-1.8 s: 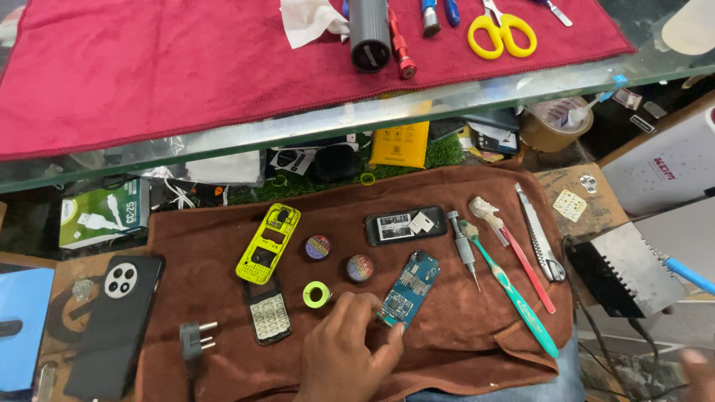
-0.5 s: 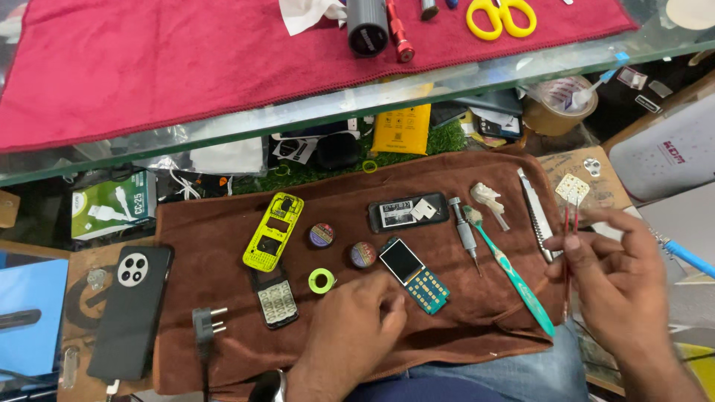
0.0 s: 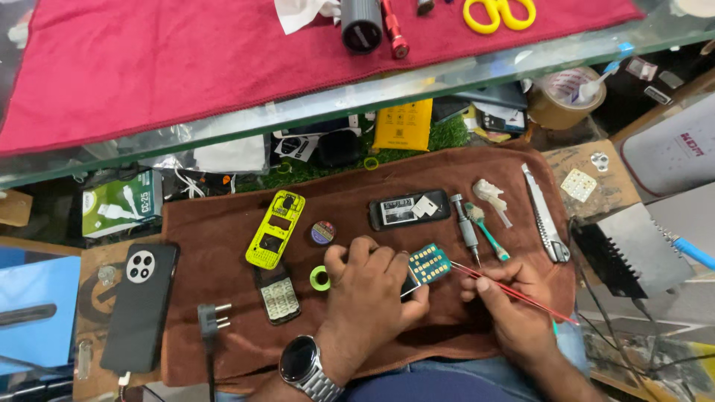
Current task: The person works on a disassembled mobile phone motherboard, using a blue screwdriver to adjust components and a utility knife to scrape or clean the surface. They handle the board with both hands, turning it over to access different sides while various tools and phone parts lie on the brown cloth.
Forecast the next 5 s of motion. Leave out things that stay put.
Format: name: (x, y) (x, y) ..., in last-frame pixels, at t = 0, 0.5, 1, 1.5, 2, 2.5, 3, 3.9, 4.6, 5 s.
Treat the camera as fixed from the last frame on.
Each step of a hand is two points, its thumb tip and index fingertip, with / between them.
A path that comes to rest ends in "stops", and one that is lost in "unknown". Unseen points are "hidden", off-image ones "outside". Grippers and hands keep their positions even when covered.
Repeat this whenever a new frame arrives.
blue phone motherboard with screen: (414, 272) (403, 263) (400, 262) (399, 262) (400, 262) (401, 263) (401, 267) (407, 260) stops
red tweezers: (514, 294) (463, 308) (462, 309) (459, 309) (460, 309) (465, 300) (485, 237) stops
silver and black utility knife: (544, 214) (544, 214) (544, 214) (544, 214) (544, 214) (544, 214) (521, 192) (469, 321) (490, 314) (532, 307)
left hand: (424, 292)/(406, 263) (412, 283)/(388, 262) (411, 284)/(387, 262) (409, 285)/(385, 262) (411, 285)/(385, 263) (408, 283)/(385, 262) (404, 287)/(380, 264) (429, 296)/(411, 265) (366, 249)/(358, 244) (470, 191)/(477, 174)
right hand: (484, 284)/(488, 278) (433, 291)/(444, 285) (433, 290)/(442, 284) (429, 289)/(436, 282) (429, 289)/(437, 283) (436, 280)/(443, 270) (533, 195)/(535, 170) (464, 315)/(447, 293) (485, 308)/(474, 289) (533, 287)/(517, 265)

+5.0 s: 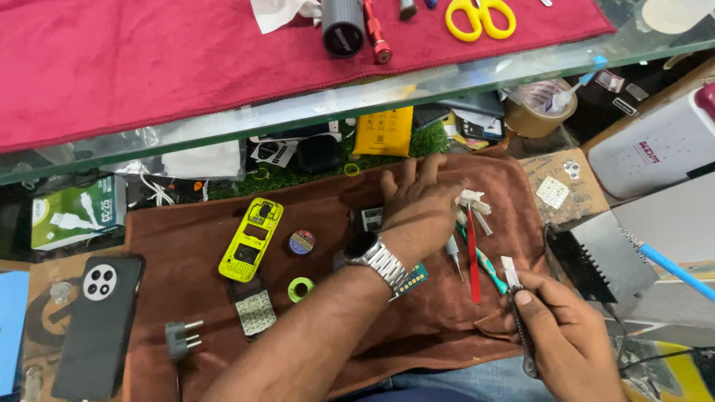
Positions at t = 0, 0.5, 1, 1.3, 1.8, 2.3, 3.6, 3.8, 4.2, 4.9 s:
blue phone motherboard with screen: (411, 280) (411, 280) (411, 280) (411, 280) (411, 280) (411, 280) (372, 279) stops
silver and black utility knife: (521, 318) (490, 320) (446, 327) (452, 336) (427, 337) (459, 315) (449, 320) stops
crumpled white tissue: (473, 201) (416, 262) (413, 297) (414, 304) (402, 312) (280, 258) (268, 261) stops
left hand: (458, 201)/(465, 184) (410, 245)/(402, 265) (402, 312)/(417, 294) (415, 324)/(421, 308) (389, 297)/(387, 304) (273, 258)/(263, 268) (387, 303)/(364, 274) stops
right hand: (522, 299)/(505, 276) (490, 309)/(473, 287) (446, 329)/(431, 303) (440, 337)/(426, 311) (427, 347)/(424, 319) (453, 320)/(454, 287) (407, 292)/(423, 280) stops

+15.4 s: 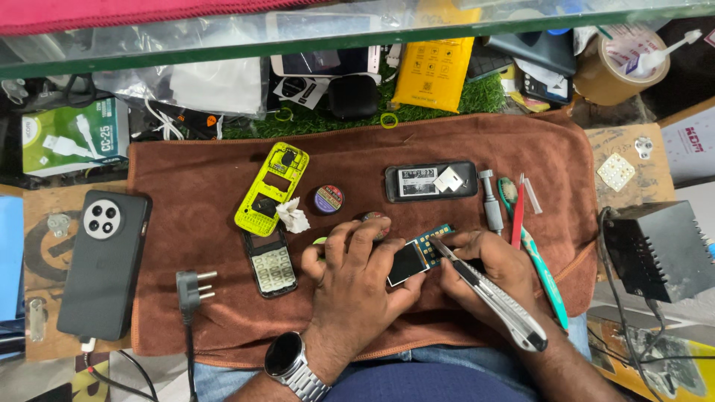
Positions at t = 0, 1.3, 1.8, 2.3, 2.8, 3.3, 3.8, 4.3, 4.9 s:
silver and black utility knife: (492, 294) (495, 289) (495, 289) (501, 290) stops
right hand: (442, 262)/(463, 255) (448, 257)/(466, 252) (450, 257)/(468, 251) (454, 257)/(471, 251) stops

